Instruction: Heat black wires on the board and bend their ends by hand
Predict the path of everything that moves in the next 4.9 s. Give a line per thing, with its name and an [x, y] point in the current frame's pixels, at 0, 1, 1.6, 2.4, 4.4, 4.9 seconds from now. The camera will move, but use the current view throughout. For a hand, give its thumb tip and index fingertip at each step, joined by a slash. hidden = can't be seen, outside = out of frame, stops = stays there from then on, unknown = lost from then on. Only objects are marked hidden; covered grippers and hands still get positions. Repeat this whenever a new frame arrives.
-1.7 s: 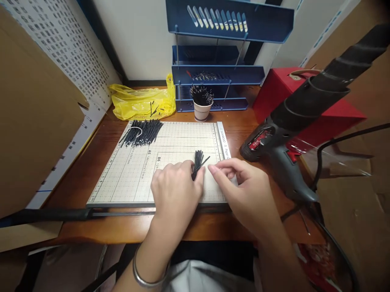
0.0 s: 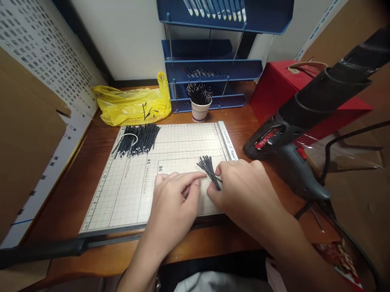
small bunch of black wires: [210, 172] [185, 139] [151, 140] stops
single black wire: hidden hidden hidden hidden [134, 85] [199, 173]
left hand: [194, 181]/[205, 181] [188, 185]/[197, 196] [187, 186]/[186, 208] [186, 187]/[185, 207] [127, 108]/[124, 112] [143, 111]/[137, 108]
right hand: [218, 180]/[220, 183] [189, 149]/[197, 158] [144, 136]/[157, 132] [157, 139]/[166, 146] [129, 90]/[138, 94] [205, 175]/[205, 180]

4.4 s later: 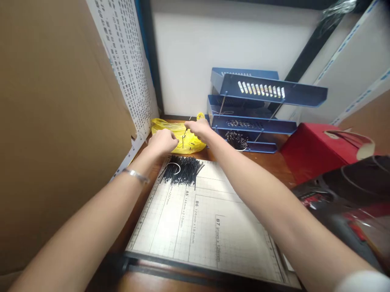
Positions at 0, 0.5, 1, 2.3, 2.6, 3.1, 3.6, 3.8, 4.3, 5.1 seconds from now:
single black wire: [188, 125] [237, 219] [246, 222] [249, 226] [254, 230] [256, 233] stops
single black wire: hidden hidden hidden [236, 215] [235, 232] [243, 238] stops
right hand: [184, 129]/[188, 131] [242, 223]/[242, 228] [256, 231]/[258, 245] [257, 236]/[257, 240] [261, 234]/[261, 242] [269, 239]/[275, 243] [296, 245]/[294, 244] [293, 244]/[291, 246] [289, 246]/[290, 248] [290, 247]/[292, 250]

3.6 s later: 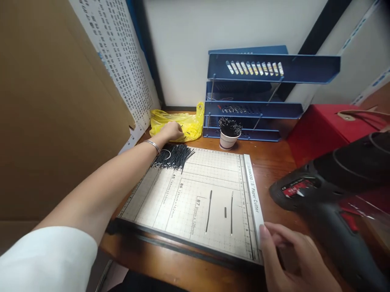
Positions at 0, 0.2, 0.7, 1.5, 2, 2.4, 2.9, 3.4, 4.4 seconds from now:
single black wire: [232, 213] [232, 213] [232, 213] [232, 213] [232, 213] [245, 214] [232, 208] [230, 211] [233, 215]
left hand: [184, 134]/[181, 131] [187, 135]/[184, 132] [201, 140]/[201, 140] [197, 135]/[195, 132] [227, 213]/[227, 213] [221, 200]/[225, 205] [184, 129]/[180, 127] [182, 142]/[184, 141] [218, 205]/[220, 212]
right hand: [266, 226]/[266, 226] [265, 225]/[263, 227] [260, 227]/[261, 229] [261, 228]/[263, 231] [260, 227]/[262, 231] [252, 224]/[254, 220] [240, 213]/[242, 213] [238, 219]/[240, 226] [239, 215]/[237, 219]

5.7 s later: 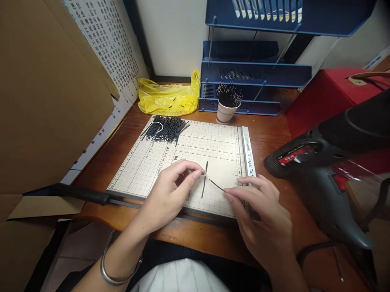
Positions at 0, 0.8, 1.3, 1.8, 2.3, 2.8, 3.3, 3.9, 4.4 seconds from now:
single black wire: [217, 186] [218, 192] [221, 192] [224, 186] [223, 182] [226, 189] [227, 187] [223, 187] [221, 184]
thin black heat-shrink sleeve: [203, 174] [203, 186] [211, 186] [220, 175] [220, 174] [222, 172] [222, 170] stops
left hand: [201, 172]/[205, 177] [202, 184]/[206, 190] [209, 185]/[218, 188] [204, 164]/[196, 167] [208, 171]/[210, 162] [209, 168]/[209, 165] [209, 169]/[209, 165] [212, 169]/[208, 167] [210, 175]/[208, 166]
right hand: [231, 195]/[227, 197] [228, 195]/[223, 196] [231, 195]/[226, 196] [232, 189]/[231, 191] [228, 181]/[225, 173] [224, 177]/[216, 172] [224, 174]/[219, 168] [220, 170]/[222, 169] [227, 170]/[226, 166]

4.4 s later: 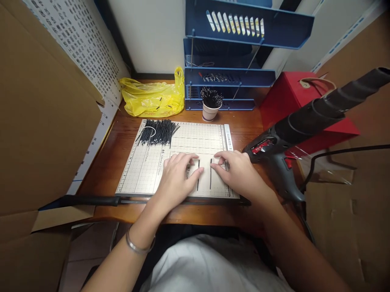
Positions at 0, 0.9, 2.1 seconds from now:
single black wire: [198, 175] [208, 174] [208, 172]
left hand: [202, 169]/[200, 162] [205, 176]/[204, 176] [207, 191]/[208, 171]
right hand: [214, 163]/[213, 160] [217, 177]/[216, 178] [214, 192]/[209, 172]

